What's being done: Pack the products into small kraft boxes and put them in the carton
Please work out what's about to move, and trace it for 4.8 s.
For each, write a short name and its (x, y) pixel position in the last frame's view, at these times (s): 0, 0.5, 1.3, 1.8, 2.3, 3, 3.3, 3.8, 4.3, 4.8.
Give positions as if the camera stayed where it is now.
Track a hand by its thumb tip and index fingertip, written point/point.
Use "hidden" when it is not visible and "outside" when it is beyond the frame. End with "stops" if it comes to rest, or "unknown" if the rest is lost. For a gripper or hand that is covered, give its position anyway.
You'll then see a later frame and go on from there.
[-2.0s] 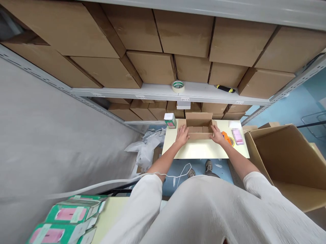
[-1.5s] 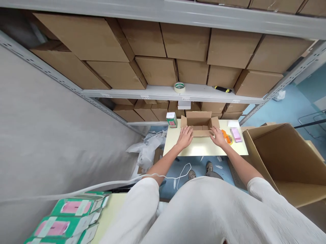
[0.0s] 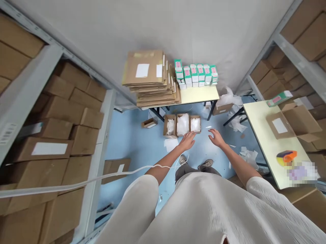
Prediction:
white packing paper wad: hidden hidden hidden (191, 123) (191, 123) (192, 124) (192, 123) (193, 119) (201, 117) (239, 119)
left hand: (193, 140)/(197, 134) (177, 142)/(181, 136) (188, 132)/(190, 129) (189, 132)/(192, 130) (189, 133)/(191, 131) (190, 132)/(192, 132) (190, 131)/(192, 131) (190, 124)/(192, 123) (199, 112)/(199, 111) (237, 120)/(238, 117)
right hand: (209, 135)/(207, 131) (194, 137)/(192, 133) (199, 130)/(198, 128) (196, 128)/(196, 127) (195, 129)/(195, 128) (196, 126)/(196, 125) (196, 123)/(195, 122) (197, 118)/(197, 118) (206, 114)/(208, 115) (245, 117)/(245, 118)

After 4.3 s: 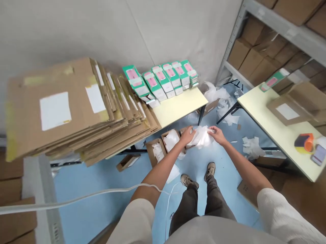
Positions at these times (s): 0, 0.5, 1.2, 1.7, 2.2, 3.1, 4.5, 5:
white packing paper wad: (201, 137) (257, 127) outside (311, 97) (300, 101) (291, 97) stops
green and white product box: (274, 80) (274, 80) (274, 80) (274, 80) (274, 80) (273, 76) (270, 76) (291, 61)
left hand: (195, 130)/(194, 127) (254, 126)/(252, 120) (321, 102)/outside (309, 86)/(308, 91) (301, 87)/(303, 88) (277, 71)/(281, 71) (268, 76)/(276, 73) (287, 54)/(300, 47)
right hand: (208, 131)/(209, 130) (268, 122)/(264, 121) outside (323, 101)/(320, 103) (320, 101)/(317, 100) (296, 74)/(292, 73) (286, 73)/(282, 73) (291, 71)/(300, 65)

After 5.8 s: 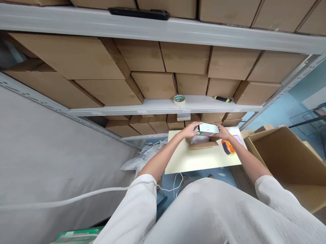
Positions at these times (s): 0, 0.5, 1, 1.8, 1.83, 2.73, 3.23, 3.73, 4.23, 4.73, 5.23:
green and white product box: (208, 129) (210, 132) (204, 134) (202, 137) (202, 137) (202, 137) (202, 137) hidden hidden hidden hidden
left hand: (198, 133)/(203, 123) (200, 137)/(204, 127) (194, 139)/(197, 131) (191, 137)/(192, 131) (191, 137)/(192, 131) (191, 148)/(191, 134) (194, 142)/(189, 132) (192, 139)/(187, 131) (193, 140)/(194, 135) (199, 143)/(199, 136) (201, 143)/(201, 137)
right hand: (214, 136)/(213, 125) (218, 137)/(216, 128) (212, 138)/(210, 129) (217, 133)/(214, 130) (217, 133)/(215, 129) (214, 133)/(214, 127) (213, 124)/(213, 126) (213, 126)/(214, 129) (212, 135)/(212, 132) (221, 137)/(220, 135) (226, 149)/(228, 149)

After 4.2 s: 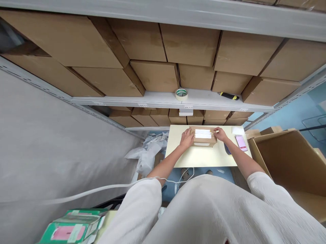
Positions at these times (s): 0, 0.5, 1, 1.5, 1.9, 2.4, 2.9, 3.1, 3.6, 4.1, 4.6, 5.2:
orange and blue tape dispenser: (228, 149) (228, 149) (230, 145) (230, 145) (228, 133) (207, 130) (207, 129) (208, 130) (206, 130) stops
left hand: (193, 137)/(195, 133) (200, 141)/(200, 134) (201, 141)/(202, 135) (201, 141)/(202, 135) (201, 141)/(203, 134) (196, 141)/(198, 135) (195, 141)/(198, 135) (195, 140)/(198, 134) (194, 136)/(197, 132) (199, 129)/(195, 126) (198, 131)/(194, 129) (199, 133)/(195, 128)
right hand: (214, 134)/(214, 131) (223, 137)/(222, 134) (227, 150)/(229, 149) (228, 150)/(229, 149) (230, 137)/(228, 136) (212, 131)/(210, 131) (211, 136)/(211, 130) (213, 137)/(213, 131) (212, 138)/(211, 131) stops

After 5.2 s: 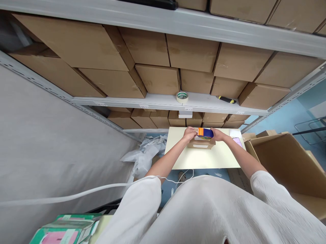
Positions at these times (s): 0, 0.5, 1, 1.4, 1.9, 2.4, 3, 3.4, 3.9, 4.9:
orange and blue tape dispenser: (205, 133) (204, 133) (206, 131) (204, 131) (204, 131) (204, 132) (204, 133) (213, 134) (230, 137) (219, 137)
left hand: (198, 134)/(195, 129) (196, 132)/(189, 127) (184, 132)/(179, 128) (184, 135)/(179, 131) (188, 136)/(182, 134) (186, 138)/(186, 134) (194, 142)/(194, 128) stops
right hand: (210, 140)/(209, 134) (210, 140)/(209, 134) (212, 137)/(212, 131) (209, 136)/(209, 130) (207, 136)/(208, 130) (208, 136)/(209, 131) (209, 136)/(207, 132) (221, 137)/(219, 133) (238, 141)/(235, 137) (225, 140)/(222, 135)

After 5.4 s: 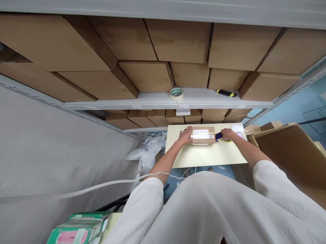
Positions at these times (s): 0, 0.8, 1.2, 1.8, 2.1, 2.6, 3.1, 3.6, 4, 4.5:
orange and blue tape dispenser: (220, 136) (215, 109) (204, 98) stops
left hand: (192, 141)/(193, 126) (193, 142)/(192, 126) (193, 142)/(192, 127) (195, 141)/(197, 132) (195, 145)/(196, 133) (193, 146)/(195, 132) (196, 149)/(195, 134) (207, 145)/(207, 135) (228, 142)/(229, 133) (232, 138)/(230, 131)
right hand: (222, 141)/(222, 137) (221, 114)/(219, 111) (209, 101)/(208, 97) (199, 139)/(199, 131) (201, 144)/(203, 133) (205, 143)/(207, 133) (204, 144)/(207, 135) (224, 143)/(227, 138) (239, 139)/(240, 135) (235, 132)/(233, 128)

